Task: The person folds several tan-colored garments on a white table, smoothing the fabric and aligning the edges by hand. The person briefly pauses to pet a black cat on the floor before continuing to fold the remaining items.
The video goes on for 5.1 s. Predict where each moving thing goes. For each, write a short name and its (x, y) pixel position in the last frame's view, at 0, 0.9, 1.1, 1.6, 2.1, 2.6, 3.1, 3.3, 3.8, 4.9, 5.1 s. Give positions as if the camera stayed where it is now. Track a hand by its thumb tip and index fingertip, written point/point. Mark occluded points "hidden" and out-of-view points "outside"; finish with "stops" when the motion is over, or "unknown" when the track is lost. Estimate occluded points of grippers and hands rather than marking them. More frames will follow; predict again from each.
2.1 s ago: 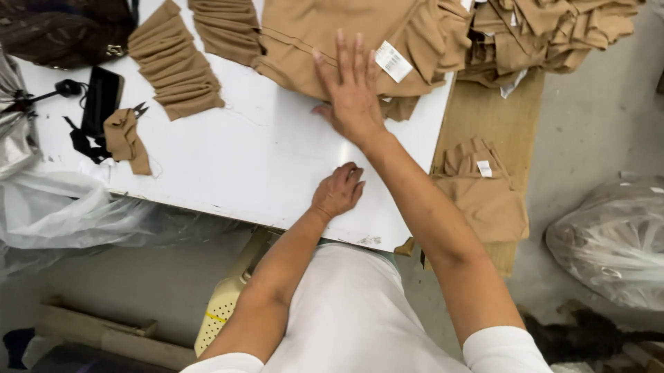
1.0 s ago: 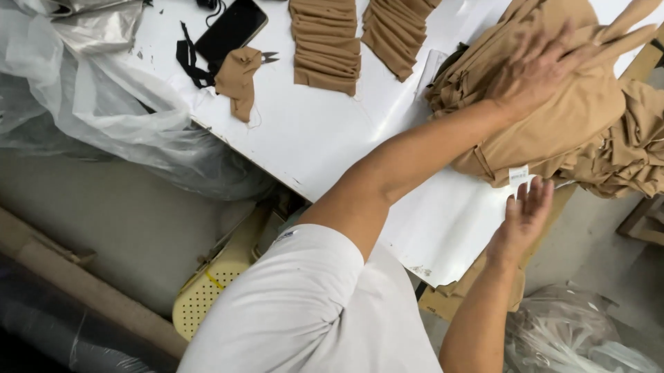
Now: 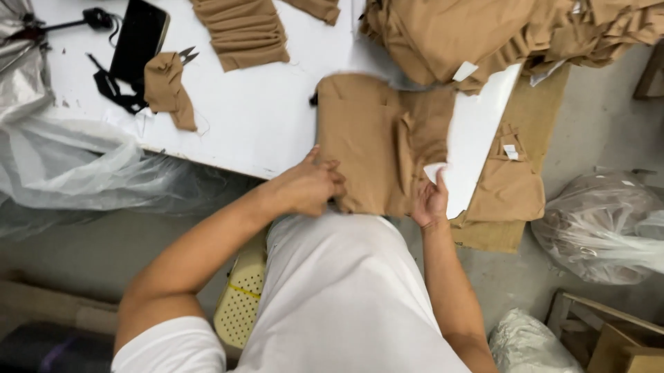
tan T-shirt: (379, 145) (371, 128) (373, 141) (352, 145) (361, 146) (379, 148) (352, 144) (354, 143) (351, 141) stops
left hand: (331, 200)/(340, 194) (385, 153)/(377, 143) (295, 144)/(287, 140) (258, 148)/(229, 139) (272, 140)/(260, 129) (344, 147)/(352, 142) (359, 153)/(360, 146) (361, 151)/(365, 147) (397, 153)/(397, 150) (225, 66)/(216, 64) (228, 57)/(218, 62)
right hand: (438, 169)/(411, 156) (399, 165)/(400, 161) (418, 171)/(420, 169) (434, 171)/(439, 174) (476, 152)/(475, 164) (488, 160)/(495, 159) (380, 171)/(390, 160) (383, 155)/(388, 156) (422, 158)/(419, 162) (396, 156)/(412, 146) (398, 157)/(413, 147)

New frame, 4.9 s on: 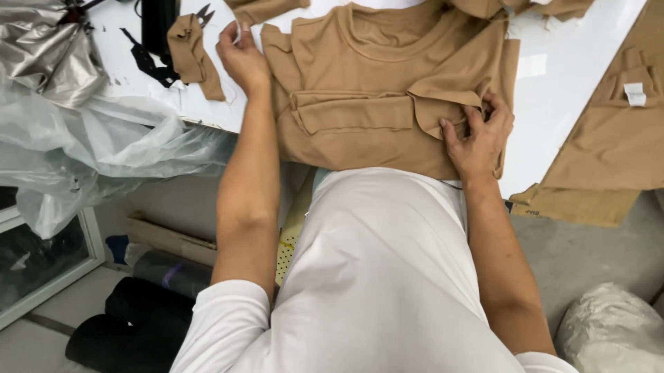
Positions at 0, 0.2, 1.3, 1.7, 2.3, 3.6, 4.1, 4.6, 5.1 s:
tan T-shirt: (384, 91) (387, 94) (408, 96) (399, 90) (400, 94) (406, 102) (398, 96) (399, 99) (406, 96)
tan fabric cuff strip: (273, 10) (277, 8) (347, 41) (422, 97) (415, 100) (409, 116) (401, 127) (413, 113) (422, 109)
left hand: (242, 25)/(233, 24) (245, 12)/(238, 19) (339, 43)/(329, 25) (396, 112)/(404, 109) (397, 83)/(397, 52) (386, 100)/(373, 92) (375, 103)/(374, 97) (393, 78)/(400, 76) (399, 82)/(400, 79)
right hand: (442, 117)/(463, 103) (443, 118)/(464, 105) (442, 117)/(441, 79) (445, 115)/(440, 97) (424, 123)/(433, 122) (418, 144)/(433, 125) (447, 124)/(447, 124) (426, 131)/(441, 112) (395, 149)/(419, 137)

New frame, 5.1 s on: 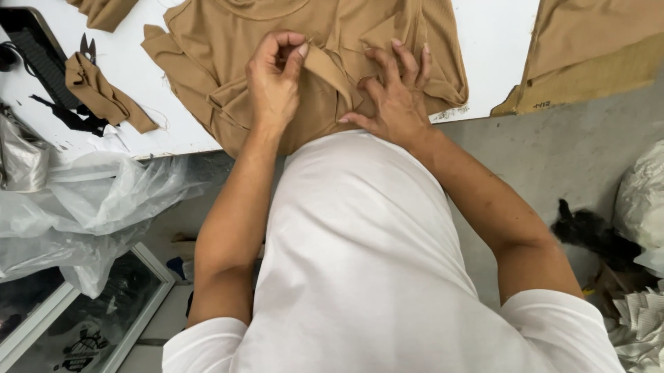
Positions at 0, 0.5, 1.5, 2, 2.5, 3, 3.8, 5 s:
tan T-shirt: (316, 60) (310, 66) (311, 68) (314, 66) (315, 67) (301, 65) (299, 80) (270, 64)
tan fabric cuff strip: (332, 73) (341, 90) (351, 75) (349, 74) (340, 71) (327, 64) (340, 74) (344, 75)
left hand: (303, 46)/(303, 41) (282, 81)/(284, 73) (333, 43)/(322, 34) (316, 23)/(312, 37) (318, 35)/(309, 46) (308, 20)/(305, 35) (316, 47)/(314, 30) (102, 16)/(99, 22)
right hand: (338, 118)/(365, 90) (389, 103)/(393, 105) (366, 88)/(375, 49) (361, 91)/(389, 29) (362, 82)/(359, 65) (332, 86)/(326, 42) (345, 101)/(354, 54) (405, 146)/(397, 129)

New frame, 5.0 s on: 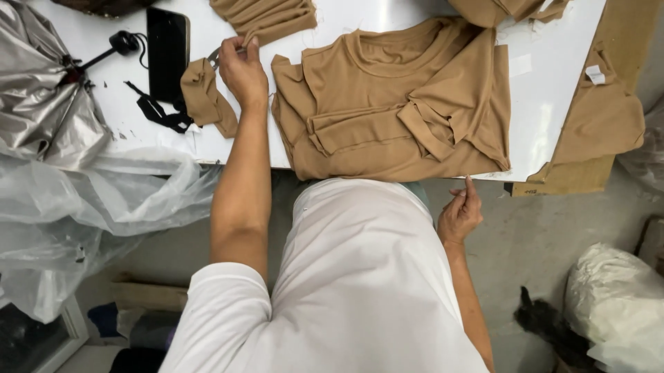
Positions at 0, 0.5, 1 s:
tan fabric cuff strip: (283, 29) (290, 59) (418, 170)
left hand: (252, 41)/(246, 44) (298, 59)/(294, 51) (381, 178)/(393, 178)
right hand: (468, 193)/(467, 178) (431, 181)/(425, 175) (454, 172)/(447, 161)

